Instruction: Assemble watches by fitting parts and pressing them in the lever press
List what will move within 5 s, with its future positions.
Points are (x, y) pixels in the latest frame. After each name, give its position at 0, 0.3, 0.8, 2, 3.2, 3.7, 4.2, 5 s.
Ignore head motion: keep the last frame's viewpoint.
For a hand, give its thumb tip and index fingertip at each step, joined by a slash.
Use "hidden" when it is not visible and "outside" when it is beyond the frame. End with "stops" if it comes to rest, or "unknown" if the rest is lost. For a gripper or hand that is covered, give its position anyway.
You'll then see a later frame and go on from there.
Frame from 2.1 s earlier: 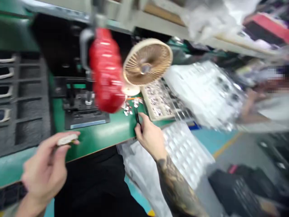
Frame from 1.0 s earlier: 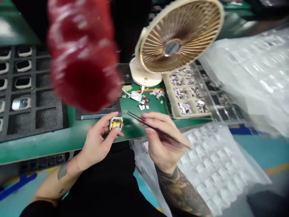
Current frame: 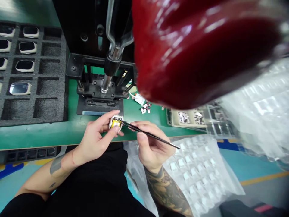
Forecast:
black tweezers: (150, 134) (146, 133) (151, 140) (149, 126) (130, 117) stops
cream smartwatch body: (116, 123) (117, 123) (111, 118) (113, 123) (115, 124) (113, 121) (101, 126) (106, 127)
tiny watch component: hidden hidden hidden hidden hidden hidden (144, 113) (113, 124)
left hand: (121, 127)/(121, 111) (121, 128)/(122, 112) (116, 122)/(114, 106) (116, 123)/(115, 117) (118, 125)/(117, 117) (115, 126)/(116, 118) (105, 128)/(109, 125) (109, 130)/(110, 130)
right hand: (137, 131)/(139, 126) (134, 130)/(135, 125) (139, 138)/(139, 131) (151, 127)/(147, 121) (192, 102)/(187, 104) unknown

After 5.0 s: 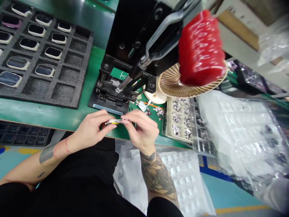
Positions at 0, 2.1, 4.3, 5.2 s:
cream smartwatch body: (114, 122) (111, 114) (100, 111) (98, 115)
left hand: (115, 125)/(116, 126) (113, 120)/(113, 107) (105, 119)/(97, 106) (95, 119)/(101, 109)

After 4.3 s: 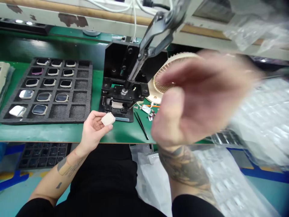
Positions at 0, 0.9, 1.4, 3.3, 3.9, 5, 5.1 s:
black tweezers: (141, 125) (141, 125) (141, 125) (141, 125) (154, 136) (140, 128) (140, 125)
cream smartwatch body: (62, 98) (62, 98) (62, 98) (61, 95) (118, 125) (117, 122) (117, 123)
cream smartwatch with back cover: (117, 105) (117, 105) (120, 113) (76, 111) stops
left hand: (114, 126)/(105, 116) (105, 127)/(108, 118) (106, 117)/(109, 112) (64, 99)/(66, 92) (120, 126)/(121, 116) stops
right hand: (148, 104)/(141, 91) (117, 122)/(115, 115) (124, 117)/(118, 107) unknown

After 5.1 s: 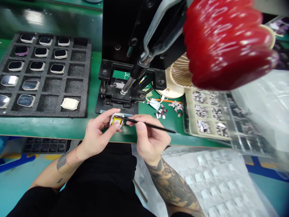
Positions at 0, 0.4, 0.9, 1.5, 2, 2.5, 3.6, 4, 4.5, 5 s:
black tweezers: (146, 125) (158, 129) (154, 135) outside (178, 127) (175, 126) stops
cream smartwatch body: (117, 121) (115, 119) (112, 115) (115, 120) (124, 124) (122, 122) (121, 123) (121, 123) (122, 123) (130, 128)
tiny watch component: hidden hidden hidden hidden hidden hidden hidden hidden (206, 121) (160, 119)
left hand: (121, 125)/(121, 110) (120, 123)/(118, 108) (116, 117)/(113, 105) (120, 122)/(115, 108) (125, 130)/(122, 111) (124, 128)/(121, 113) (122, 127)/(118, 114) (121, 127)/(118, 114) (122, 127)/(119, 115) (130, 132)/(132, 129)
right hand: (137, 122)/(134, 118) (152, 131)/(150, 125) (147, 135)/(141, 133) outside (188, 133)/(179, 125) (214, 114)/(209, 110) (206, 126)/(199, 120) (215, 125)/(208, 120) (213, 124)/(204, 120) (162, 119)/(163, 117)

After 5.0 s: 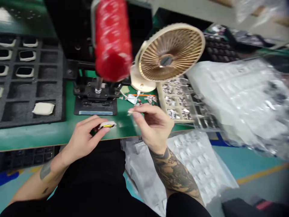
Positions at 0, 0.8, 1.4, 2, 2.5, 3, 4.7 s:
cream smartwatch body: (107, 125) (102, 126) (97, 128) (96, 122) (94, 118) (92, 112) (91, 135)
cream watch back cover: hidden hidden hidden hidden (183, 153) (98, 111) (91, 134)
tiny watch component: (130, 112) (105, 122) hidden hidden hidden hidden hidden
left hand: (108, 128)/(110, 125) (105, 128)/(104, 131) (101, 127)/(98, 134) unknown
right hand: (132, 112)/(133, 110) (110, 124)/(101, 122) (101, 134)/(93, 130) (170, 157)/(170, 151) (182, 153)/(179, 147) (100, 118)/(98, 108) unknown

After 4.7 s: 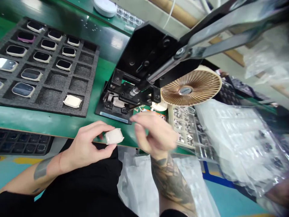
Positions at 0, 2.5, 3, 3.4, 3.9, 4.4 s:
black tweezers: hidden hidden hidden (170, 145) (169, 138) (157, 142)
cream smartwatch body: (64, 64) (65, 65) (77, 79) (91, 93) (114, 119) (124, 124)
left hand: (115, 141)/(117, 131) (67, 61)/(57, 64) unknown

